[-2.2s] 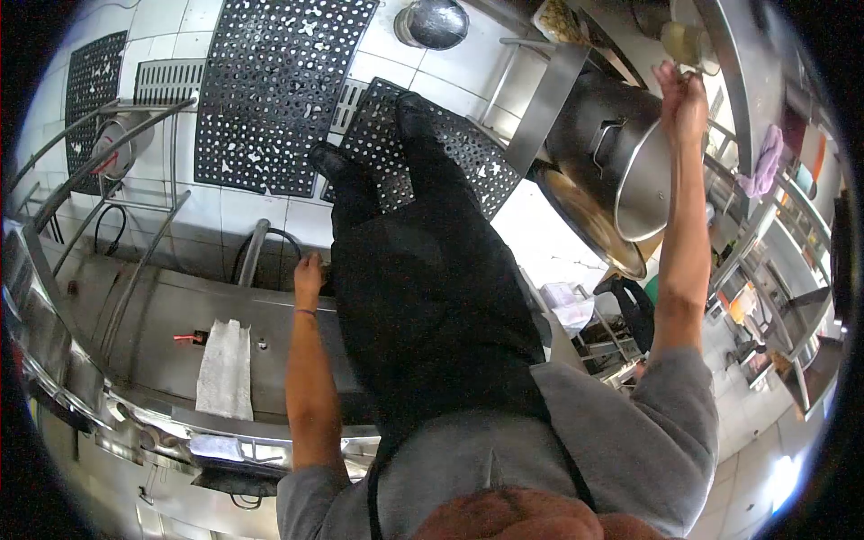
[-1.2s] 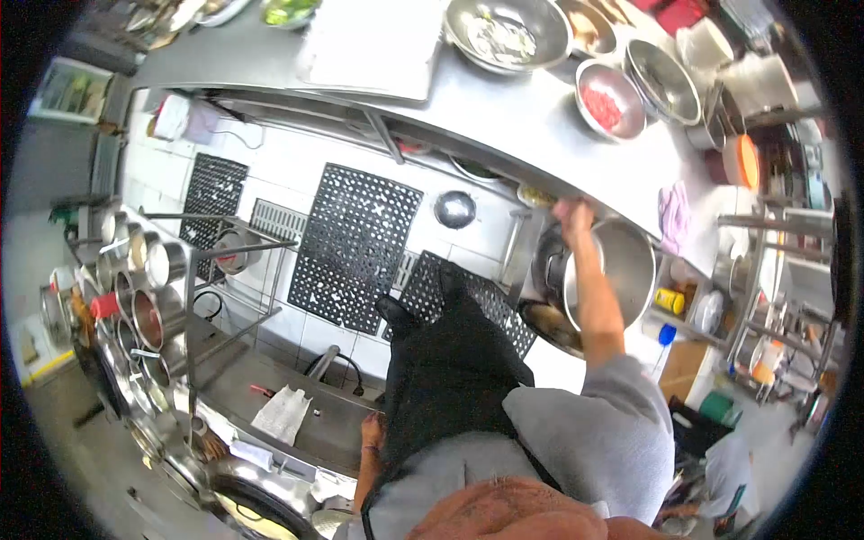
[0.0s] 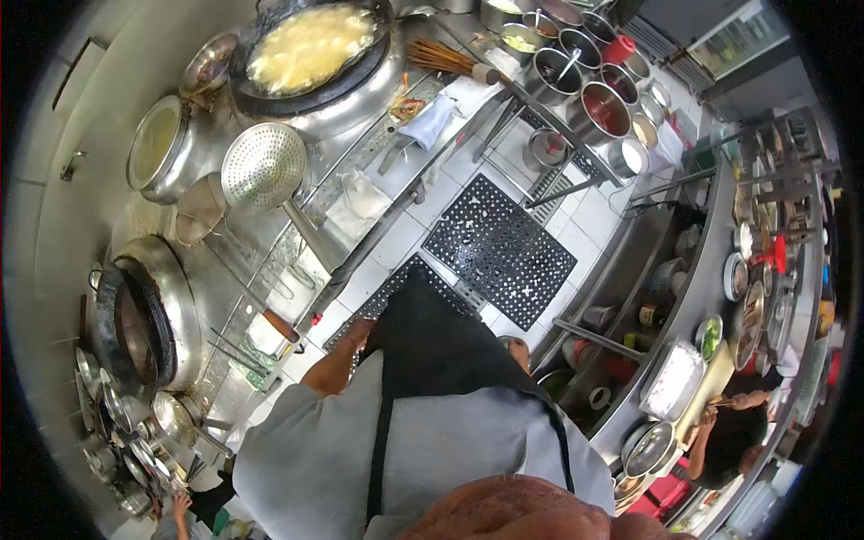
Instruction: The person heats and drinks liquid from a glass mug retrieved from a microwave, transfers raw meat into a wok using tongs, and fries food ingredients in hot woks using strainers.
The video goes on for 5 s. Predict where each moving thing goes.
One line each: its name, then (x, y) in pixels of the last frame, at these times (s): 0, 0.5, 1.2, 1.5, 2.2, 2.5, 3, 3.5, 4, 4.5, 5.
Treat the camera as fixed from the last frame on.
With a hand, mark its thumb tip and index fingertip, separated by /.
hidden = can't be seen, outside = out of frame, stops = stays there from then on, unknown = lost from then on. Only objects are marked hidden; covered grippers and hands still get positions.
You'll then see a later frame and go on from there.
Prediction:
wire mesh strainer: (201, 211) (201, 211) (201, 211) (201, 211) (169, 147) outside outside (340, 29) (327, 35) (328, 1) (267, 11)
left hand: (376, 322)/(378, 327) (381, 352)/(380, 349) (439, 383)/(437, 381) (426, 388)/(424, 386) (352, 411)/(354, 406) (357, 396)/(360, 393) (371, 412)/(376, 409) (377, 414)/(382, 411) (379, 404)/(384, 402) (380, 394)/(384, 393) (383, 389)/(385, 389)
right hand: (510, 337)/(509, 337) (503, 260)/(503, 263) (409, 275)/(404, 277) (272, 293)/(260, 287) (239, 214)/(236, 203) (348, 57)/(348, 55) (410, 27)/(412, 29) (407, 38)/(398, 38) (391, 40)/(386, 41) (376, 19)/(380, 22) (342, 27)/(337, 30)

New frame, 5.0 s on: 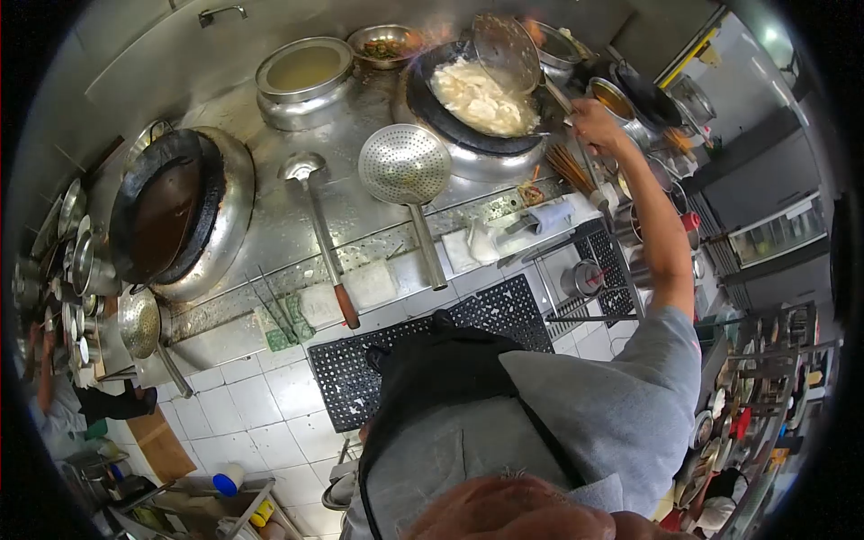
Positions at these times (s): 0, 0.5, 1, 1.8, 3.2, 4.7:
wire mesh strainer: (506, 54) (539, 59) (519, 56) (548, 83) (539, 84) (538, 87)
left hand: (372, 414)/(372, 415) (363, 401)/(362, 404) (513, 215)/(499, 222) (547, 138)/(542, 139) (353, 305)/(355, 294) (343, 349)/(341, 339)
right hand: (577, 121)/(568, 118) (580, 134)/(574, 127) (569, 119)/(563, 111) (584, 140)/(584, 142) (573, 148)/(574, 151) (567, 153)/(567, 155)

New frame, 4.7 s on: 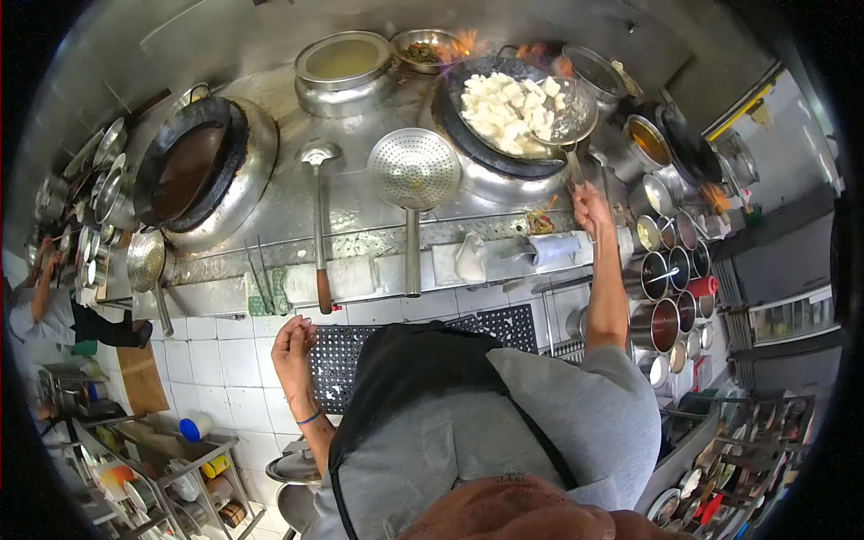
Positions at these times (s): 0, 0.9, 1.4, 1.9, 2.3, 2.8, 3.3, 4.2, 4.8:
wire mesh strainer: (563, 112) (567, 126) (569, 85) (580, 115) (583, 114) (535, 47) (405, 40) (562, 93) (543, 76)
left hand: (298, 327)/(301, 318) (318, 315)/(320, 306) (333, 307)/(338, 299) (329, 318)/(331, 308) (324, 306)/(328, 299) (268, 285)/(272, 278) (236, 297)/(240, 291) (311, 234)/(318, 231) (336, 282)/(341, 275)
right hand: (578, 186)/(578, 187) (582, 179)/(582, 181) (594, 176)/(591, 176) (591, 179)/(589, 179) (595, 184)/(595, 186) (568, 126)/(571, 131) (421, 61)/(426, 64) (589, 204)/(588, 188) (583, 186)/(580, 173)

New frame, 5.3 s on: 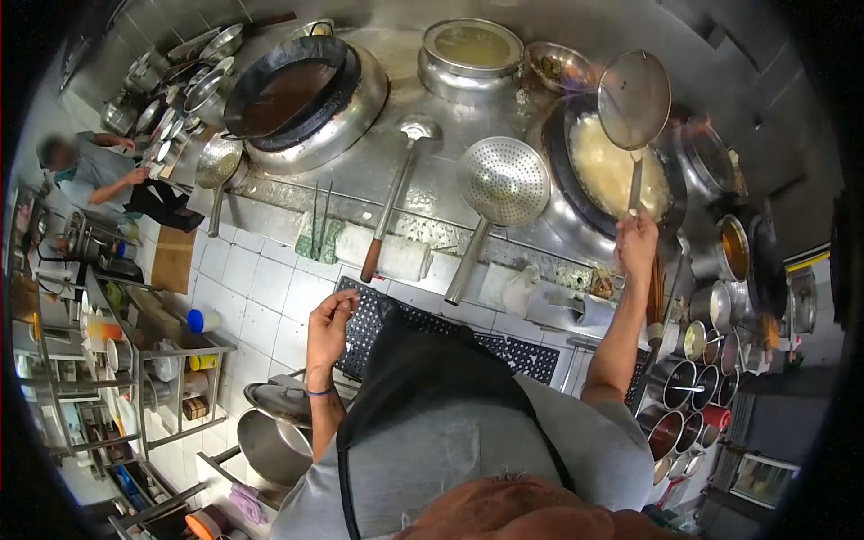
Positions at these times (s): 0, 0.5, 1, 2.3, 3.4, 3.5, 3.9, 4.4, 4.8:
wire mesh strainer: (635, 100) (603, 53) (462, 81) hidden (436, 127) stops
metal tongs: (320, 220) (320, 220) (320, 220) hidden (316, 201) (312, 185) (293, 139) (233, 152) (186, 175)
small steel bowl: hidden hidden hidden outside (219, 384) (222, 335) (228, 221) (184, 209) (167, 192)
raw red meat slices: hidden hidden hidden outside (218, 380) (224, 334) (230, 223) (183, 213) (166, 196)
left hand: (347, 301)/(356, 295) (271, 275)/(277, 268) (269, 258)/(273, 251) (311, 537)/(305, 537) (228, 411)/(225, 406) (228, 364)/(228, 359) (227, 248)/(224, 249) (183, 234)/(180, 241) (172, 215)/(172, 220)
right hand: (627, 216)/(629, 202) (565, 173)/(571, 164) (460, 185)/(465, 177) (325, 223)/(335, 215) (309, 196)/(312, 202) (312, 183)/(311, 190) (301, 149)/(298, 159) (243, 156)/(248, 145) (194, 169)/(197, 161)

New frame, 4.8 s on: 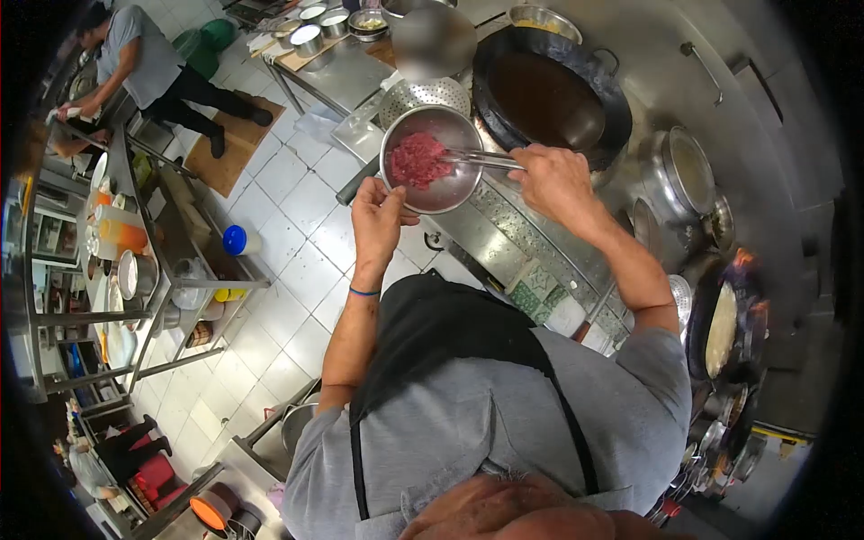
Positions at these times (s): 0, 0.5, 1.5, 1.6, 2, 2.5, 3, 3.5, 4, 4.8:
metal tongs: (483, 159) (539, 89) (521, 151) (497, 162) (571, 106) (546, 189) (609, 122) (512, 149) (551, 92) (536, 105)
small steel bowl: (432, 159) (450, 134) (454, 142) (473, 143) (453, 154) (494, 151) (492, 158) (477, 145) (458, 147) (461, 127)
raw red meat slices: (420, 159) (439, 144) (442, 146) (456, 145) (445, 161) (508, 167) (485, 163) (466, 150) (451, 158) (468, 133)
left hand: (403, 188)/(396, 195) (428, 159)/(420, 161) (421, 168)/(412, 170) (433, 167)/(424, 170) (429, 174)/(423, 173) (450, 172)/(436, 170) (447, 175)/(439, 167) (437, 169)/(428, 171) (427, 168)/(417, 172) (430, 152)/(420, 155)
right hand: (521, 173)/(525, 162) (580, 108)/(583, 96) (566, 168)/(569, 145) (546, 176)/(546, 156) (596, 122)/(605, 116) (565, 195)/(569, 187) (613, 137)/(621, 134) (543, 163)/(547, 150) (571, 102)/(578, 99) (566, 127)/(569, 116)

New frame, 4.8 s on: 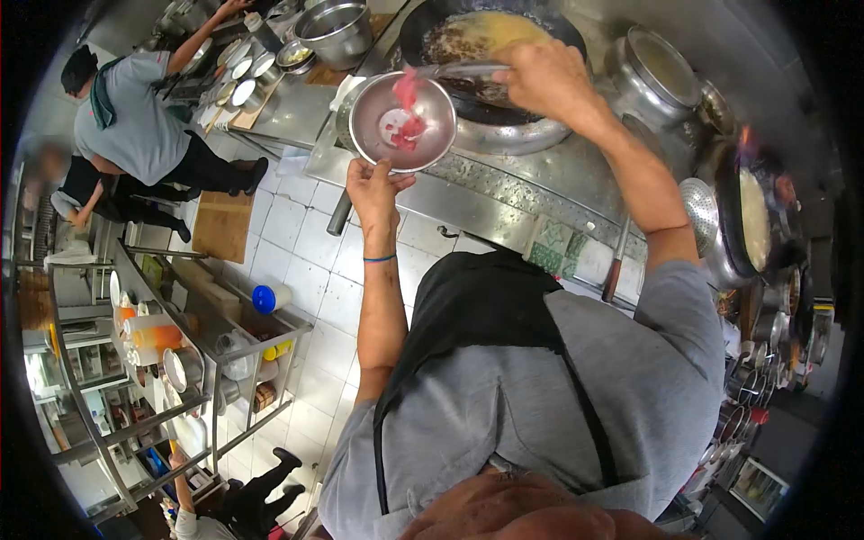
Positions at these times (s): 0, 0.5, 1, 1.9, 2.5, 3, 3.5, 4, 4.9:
metal tongs: (456, 70) (485, 55) (487, 65) (466, 115) (490, 115) (425, 221) (407, 330) (413, 368) (555, 251)
small steel bowl: (402, 123) (394, 122) (392, 136) (403, 133) (397, 186) (383, 365) (427, 539) hidden hidden
raw red meat slices: (406, 127) (399, 134) (388, 154) (417, 121) hidden hidden hidden hidden hidden
left hand: (387, 158)/(379, 164) (380, 161)/(375, 165) (381, 170)/(373, 179) (389, 170)/(381, 180) (386, 225)/(381, 235) (397, 394)/(398, 400) (444, 533)/(451, 535) outside outside
right hand: (503, 77)/(502, 63) (523, 66)/(526, 49) (529, 76)/(530, 65) (512, 122)/(510, 107) (527, 138)/(530, 122) (467, 223)/(462, 220) (443, 323)/(436, 309) (447, 366)/(442, 352) (584, 273)/(569, 254)

